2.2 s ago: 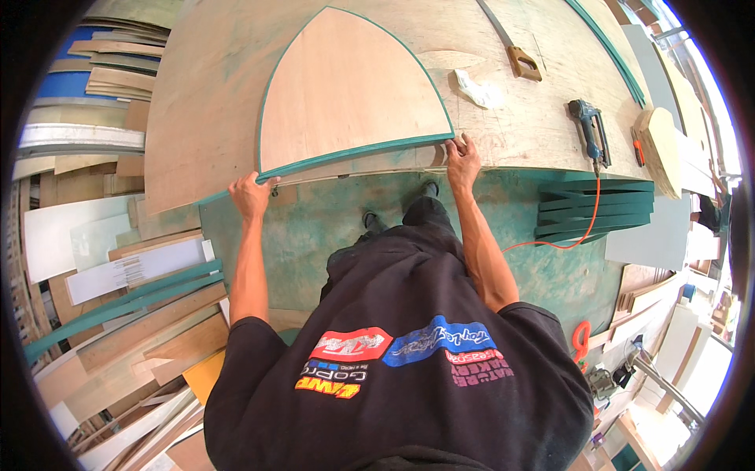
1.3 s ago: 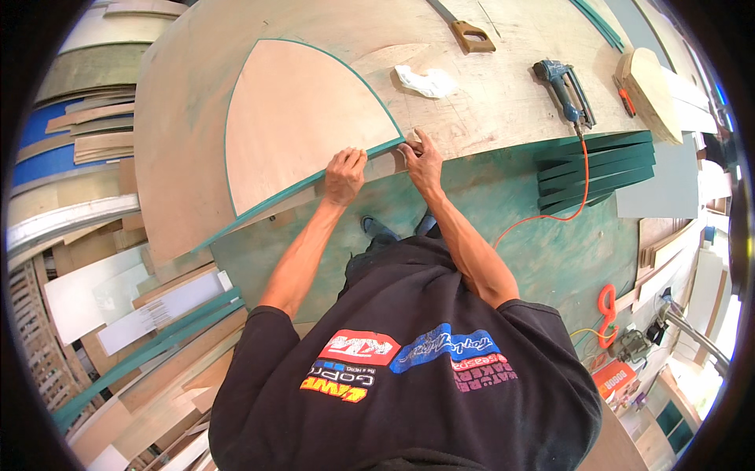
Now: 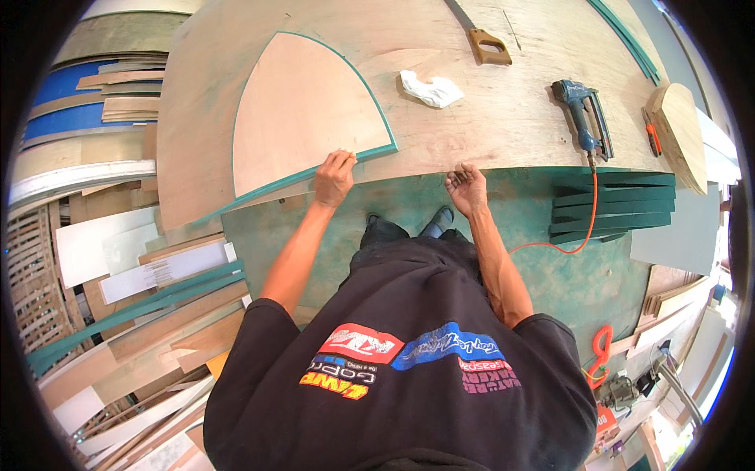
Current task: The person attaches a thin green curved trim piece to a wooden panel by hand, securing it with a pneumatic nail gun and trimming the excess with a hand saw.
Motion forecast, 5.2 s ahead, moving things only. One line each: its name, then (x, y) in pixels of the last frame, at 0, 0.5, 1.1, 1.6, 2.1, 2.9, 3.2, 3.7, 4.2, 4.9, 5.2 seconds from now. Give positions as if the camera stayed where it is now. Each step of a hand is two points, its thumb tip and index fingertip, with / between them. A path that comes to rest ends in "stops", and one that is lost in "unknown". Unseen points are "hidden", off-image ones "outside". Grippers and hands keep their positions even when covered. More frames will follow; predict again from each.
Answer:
thin green trim strip: (293, 178) (296, 178) (294, 179) (294, 179) (320, 172) (323, 170) (324, 170) (318, 169) stops
blue pneumatic nail gun with orange hose: (583, 114) (583, 114) (580, 111) (564, 149) (383, 209) (377, 199) (375, 199) (349, 210) (343, 205) stops
left hand: (351, 159)/(351, 158) (351, 159)/(352, 159) (349, 162)/(351, 159) (349, 164)/(350, 161) (354, 160)/(354, 157) (357, 158)/(358, 155) (360, 157)/(361, 154) (308, 172)/(313, 164) (297, 176)/(304, 167) (299, 173)/(307, 165) (301, 173)/(309, 165)
right hand: (464, 165)/(458, 167) (463, 166)/(456, 170) (565, 119)/(590, 101) (553, 139)/(556, 144) (395, 200)/(387, 195) (387, 189)/(380, 187) (385, 190)/(377, 187) (361, 203)/(355, 197) (357, 198)/(352, 192) stops

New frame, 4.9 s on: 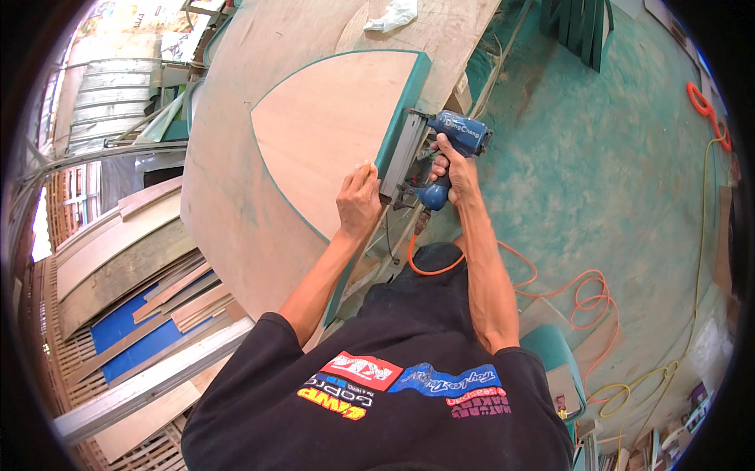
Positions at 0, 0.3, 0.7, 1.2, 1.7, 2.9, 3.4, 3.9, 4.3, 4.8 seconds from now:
arched wooden panel with green edging: (332, 127) (331, 124) (330, 106) (332, 93) (329, 88) (328, 69) stops
thin green trim strip: (381, 165) (384, 160) (381, 150) (386, 138) (382, 135) (386, 117) stops
blue pneumatic nail gun with orange hose: (439, 151) (439, 154) (442, 158) (437, 150) (435, 146) (428, 178) (427, 181) (427, 184) (427, 186) (419, 201)
left hand: (376, 183)/(375, 167) (376, 180)/(376, 163) (365, 198)/(360, 176) (363, 207)/(358, 190) (362, 202)/(358, 184) (363, 201)/(358, 180) (364, 196)/(358, 169) (364, 207)/(339, 173) (367, 209)/(346, 180) (364, 202)/(347, 178)
right hand: (440, 136)/(434, 147) (439, 137)/(434, 147) (443, 140)/(433, 149) (437, 132)/(429, 141) (436, 128)/(429, 138) (425, 160)/(419, 168) (423, 164)/(418, 173) (424, 168)/(418, 175) (422, 169)/(417, 177) (420, 184)/(413, 191)

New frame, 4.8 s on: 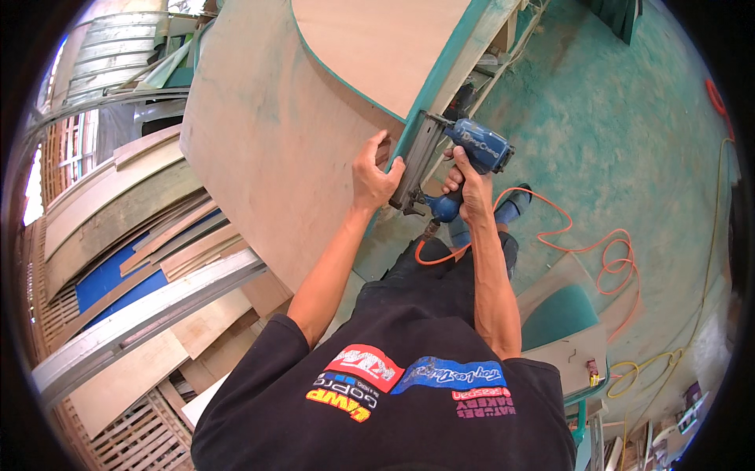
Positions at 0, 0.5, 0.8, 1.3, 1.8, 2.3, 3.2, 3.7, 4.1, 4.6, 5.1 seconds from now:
arched wooden panel with green edging: (377, 29) (377, 29) (377, 29) (377, 29) (377, 29) (377, 29) (406, 27) (407, 33) (409, 33) (407, 41) outside
thin green trim strip: (432, 87) (430, 87) (430, 88) (432, 82) (441, 70) (440, 67) (472, 57) stops
blue pneumatic nail gun with orange hose: (454, 162) (452, 166) (450, 171) (462, 188) (573, 258) (591, 193) (543, 45) (547, 45) (548, 50) (582, 69) (595, 98)
left hand: (399, 157)/(385, 133) (399, 151)/(392, 136) (400, 153)/(393, 139) (400, 149)/(389, 147) (407, 152)/(396, 156) (392, 159)/(383, 166) outside outside outside outside (408, 36)/(401, 36)
right hand: (459, 147)/(448, 154) (452, 154)/(445, 159) (450, 156)/(443, 162) (475, 170)/(461, 174) (596, 256)/(583, 248) (620, 191)/(602, 182) (551, 34)/(534, 42) (551, 34)/(537, 45) (549, 37)/(535, 47) (593, 61)/(577, 60) (610, 86)/(594, 84)

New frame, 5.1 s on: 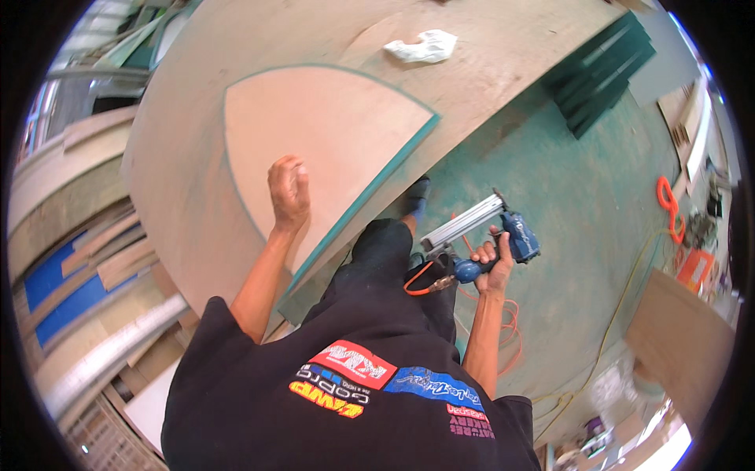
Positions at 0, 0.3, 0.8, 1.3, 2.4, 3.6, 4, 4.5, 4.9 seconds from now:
thin green trim strip: (342, 224) (342, 224) (358, 171) (349, 184) (345, 187) (345, 185) (343, 185) (358, 175) (356, 164)
blue pneumatic nail gun with orange hose: (486, 241) (488, 238) (453, 247) (358, 250) (350, 249) (351, 248) (350, 247) (358, 245) (377, 258)
left hand: (304, 167)/(300, 159) (283, 262)/(263, 246) (304, 250)/(293, 237) (305, 243)/(305, 226) (303, 241)/(308, 231) (308, 246)/(308, 234) (308, 246)/(307, 234) (311, 244)/(309, 231) (313, 235)/(313, 223)
right hand: (510, 232)/(494, 226) (514, 231)/(496, 222) (476, 234)/(458, 229) (368, 239)/(353, 238) (361, 239)/(348, 238) (362, 238)/(349, 238) (361, 237)/(348, 238) (361, 235)/(349, 236) (387, 250)/(375, 249)

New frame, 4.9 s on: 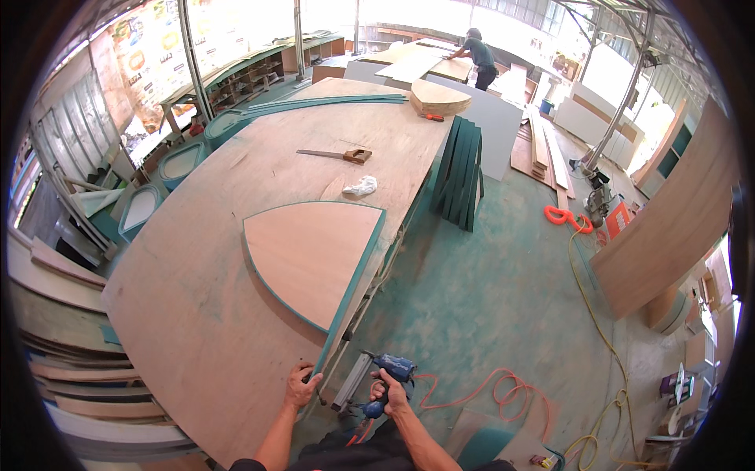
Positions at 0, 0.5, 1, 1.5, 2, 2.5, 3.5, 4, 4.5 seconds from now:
arched wooden panel with green edging: (313, 253) (313, 253) (313, 253) (313, 253) (313, 253) (306, 254) (299, 285) (294, 287) (292, 294)
thin green trim strip: (347, 300) (346, 298) (346, 300) (346, 298) (343, 299) (338, 298) (337, 332) (326, 333) (341, 352)
blue pneumatic nail gun with orange hose: (379, 380) (399, 378) (403, 380) (412, 384) (421, 393) (420, 397) (420, 396) (440, 376) (456, 341)
left hand: (321, 376)/(316, 370) (321, 373)/(316, 368) (322, 372)/(316, 366) (323, 370)/(317, 364) (321, 369)/(316, 362) (310, 372)/(305, 371) (311, 400)/(302, 404) (284, 356)/(293, 374) (297, 377)/(306, 397)
right hand: (383, 369)/(374, 375) (408, 366)/(398, 371) (411, 366)/(402, 372) (421, 368)/(414, 374) (435, 377)/(426, 383) (440, 378)/(426, 385) (442, 383)/(428, 388) (464, 367)/(449, 370) (486, 333)/(473, 338)

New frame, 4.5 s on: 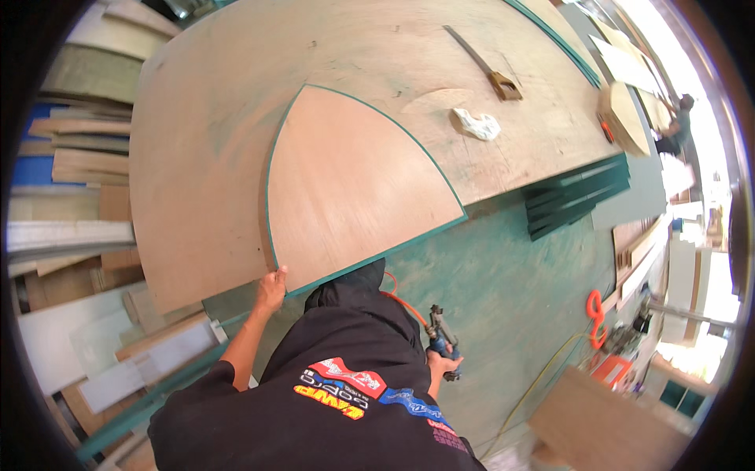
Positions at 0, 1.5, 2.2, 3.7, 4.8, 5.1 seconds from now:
arched wooden panel with green edging: (348, 188) (365, 175) (441, 135) (359, 197) (362, 200) (368, 202)
thin green trim strip: (348, 268) (294, 255) (475, 44) (417, 252) stops
blue pneumatic nail gun with orange hose: (444, 341) (531, 146) (532, 153) (531, 150) stops
left hand: (287, 263)/(280, 283) (248, 238)/(244, 228) (501, 78)/(454, 96) (429, 254)/(417, 250) (443, 247)/(438, 245) (442, 250)/(436, 247)
right hand: (467, 357)/(456, 351) (502, 162)/(518, 143) (510, 215)/(505, 209) (519, 182)/(522, 165) (478, 229)/(475, 216) (517, 157)/(520, 146)

